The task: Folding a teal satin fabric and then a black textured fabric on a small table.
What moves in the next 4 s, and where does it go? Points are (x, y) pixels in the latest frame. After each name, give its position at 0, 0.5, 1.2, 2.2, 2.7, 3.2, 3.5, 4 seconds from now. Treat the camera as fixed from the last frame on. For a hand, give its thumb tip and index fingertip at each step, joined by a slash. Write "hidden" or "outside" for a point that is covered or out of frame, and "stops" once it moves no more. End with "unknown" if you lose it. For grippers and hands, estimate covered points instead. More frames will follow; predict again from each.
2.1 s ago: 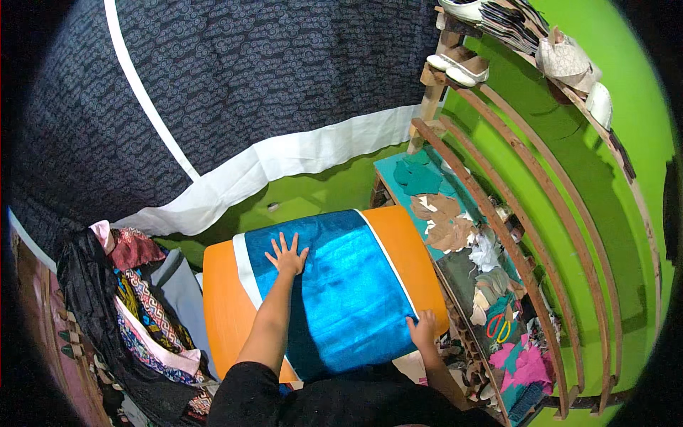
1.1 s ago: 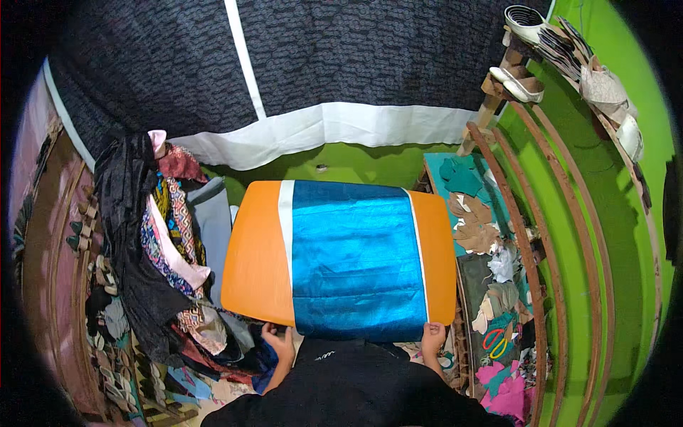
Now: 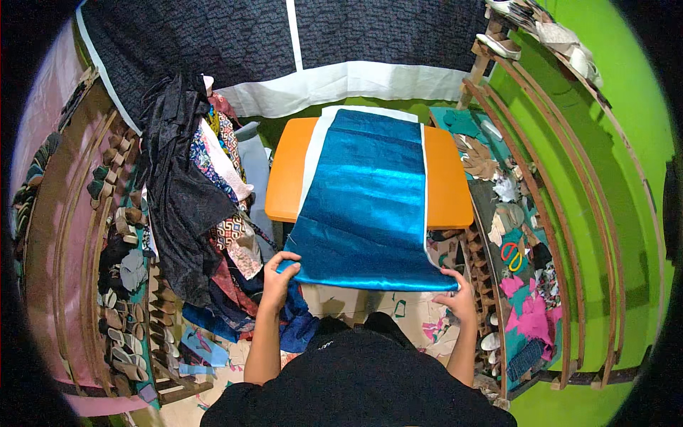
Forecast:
teal satin fabric with white backing: (368, 197) (370, 203) (380, 175) (367, 177) (371, 182) (370, 178) (367, 168) (365, 175)
left hand: (300, 267)/(299, 259) (283, 269)/(278, 256) (305, 146)/(300, 143) (324, 160)/(318, 158) (325, 167)/(315, 164) (333, 156)/(331, 150) (325, 153)/(320, 147) (320, 169)/(307, 164)
right hand: (435, 295)/(442, 275) (462, 273)/(466, 270) (476, 176)/(479, 174) (418, 156)/(426, 154) (422, 173)/(432, 172) (421, 164)/(427, 162) (419, 156)/(426, 153) (415, 173)/(426, 168)

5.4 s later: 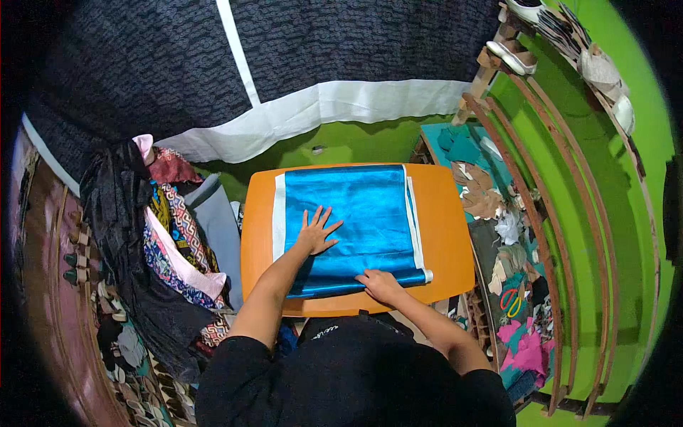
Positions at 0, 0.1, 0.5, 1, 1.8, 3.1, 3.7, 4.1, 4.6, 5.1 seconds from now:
teal satin fabric with white backing: (350, 230) (350, 233) (358, 263) (351, 262) (348, 260) (351, 226) (323, 221) (314, 216) (301, 145) (336, 251)
left hand: (337, 242)/(342, 223) (338, 252)/(343, 231) (341, 273)/(352, 252) (283, 216)/(297, 225) (325, 248)/(316, 228) (272, 233)/(251, 224) (275, 241)/(303, 221) (284, 235)/(301, 218) (270, 187)/(277, 171) (308, 286)/(323, 272)
right hand: (367, 289)/(360, 279) (369, 286)/(364, 279) (385, 294)/(377, 284) (367, 239)/(365, 225) (357, 231)/(355, 217) (361, 205)/(353, 191) (338, 201)/(334, 193) (340, 197)/(334, 192) (354, 154)/(349, 148) (369, 270)/(362, 264)

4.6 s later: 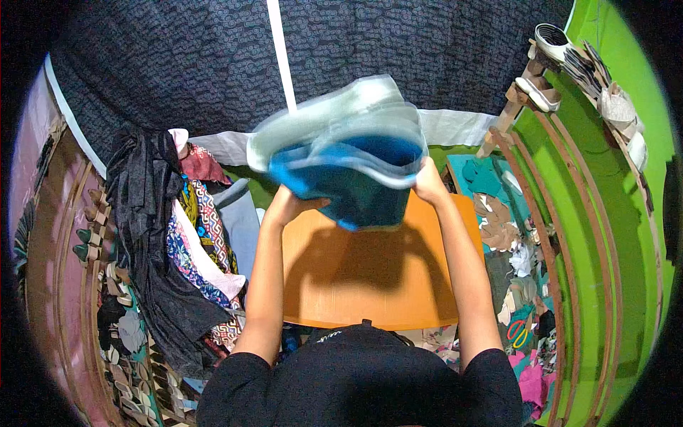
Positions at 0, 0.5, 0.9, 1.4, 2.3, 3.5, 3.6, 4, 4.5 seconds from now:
teal satin fabric with white backing: (344, 160) (360, 267) (360, 271) (356, 236) (376, 256) (501, 236) (509, 206) (537, 153) (520, 149)
left hand: (310, 197)/(317, 182) (327, 298)/(344, 285) (323, 303)/(339, 276) (326, 255)/(324, 266) (369, 266)/(366, 241) (478, 206)/(467, 191) (467, 181)/(454, 172) (449, 232)/(444, 219) (449, 232)/(444, 222)
right hand: (393, 176)/(388, 169) (389, 290)/(382, 282) (387, 290)/(383, 280) (389, 256)/(394, 269) (390, 271)/(411, 268) (501, 247)/(498, 239) (517, 227)/(515, 219) (518, 159)/(518, 157) (499, 142)/(493, 144)

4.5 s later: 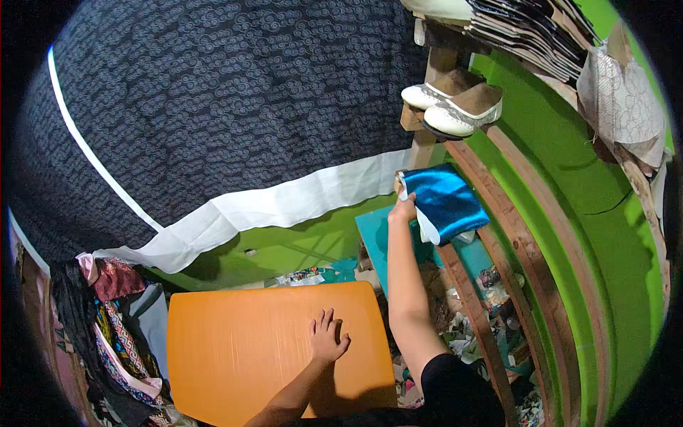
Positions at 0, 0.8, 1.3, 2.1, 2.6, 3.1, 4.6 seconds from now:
black textured fabric: (75, 342) (75, 342) (75, 342) (75, 342) (98, 367) hidden (177, 413)
left hand: (347, 335)/(340, 322) (350, 337)/(344, 323) (321, 326)/(325, 327) (192, 398)/(190, 393) (113, 373)/(108, 371) (121, 414)/(114, 410) (125, 360)/(131, 352)
right hand: (418, 192)/(412, 195) (403, 252)/(410, 247) (421, 243)/(435, 219) (243, 410)/(236, 393) (193, 405)/(190, 395) (135, 369)/(141, 369) (365, 418)/(377, 400)

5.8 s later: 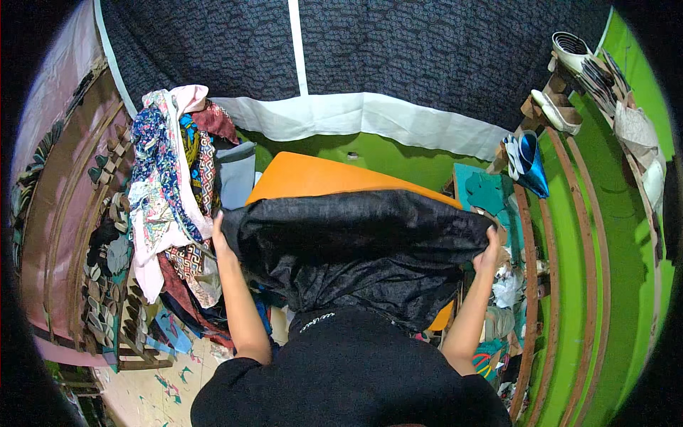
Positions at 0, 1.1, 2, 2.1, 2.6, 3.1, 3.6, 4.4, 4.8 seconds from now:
black textured fabric: (357, 246) (360, 274) (353, 290) (353, 293) (362, 273) (361, 252) (361, 273) (365, 272) (359, 269)
left hand: (223, 215)/(234, 213) (293, 250)/(286, 254) (370, 286)/(370, 263) (367, 288)/(368, 268) (330, 244)/(321, 235) (274, 194)/(274, 187) (319, 240)/(315, 233) (312, 282)/(304, 270) (270, 254)/(264, 250)
right hand: (483, 227)/(478, 223) (379, 263)/(381, 253) (372, 290)/(370, 271) (380, 288)/(378, 270) (421, 257)/(431, 247) (472, 224)/(472, 218) (438, 241)/(445, 234) (460, 218)/(453, 204) (487, 200)/(482, 185)

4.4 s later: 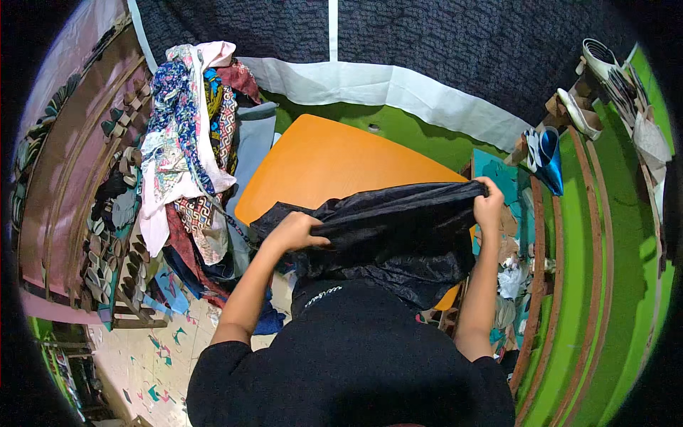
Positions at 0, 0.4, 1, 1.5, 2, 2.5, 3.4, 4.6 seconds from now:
black textured fabric: (384, 235) (379, 231) (387, 223) (364, 238) (262, 261) (230, 329) (208, 340) (217, 354)
left hand: (327, 242)/(320, 229) (287, 208)/(281, 204) (258, 196)/(258, 185) (222, 204)/(220, 201) (131, 185)/(127, 181) (114, 183)/(111, 181) (145, 301)/(171, 287) (215, 337)/(198, 327)
right hand: (481, 196)/(476, 182) (508, 184)/(505, 168) (548, 174)/(549, 161) (531, 186)/(532, 173) (485, 277)/(496, 254) (531, 376)/(539, 369) (239, 314)/(251, 309) (229, 317)/(233, 313)

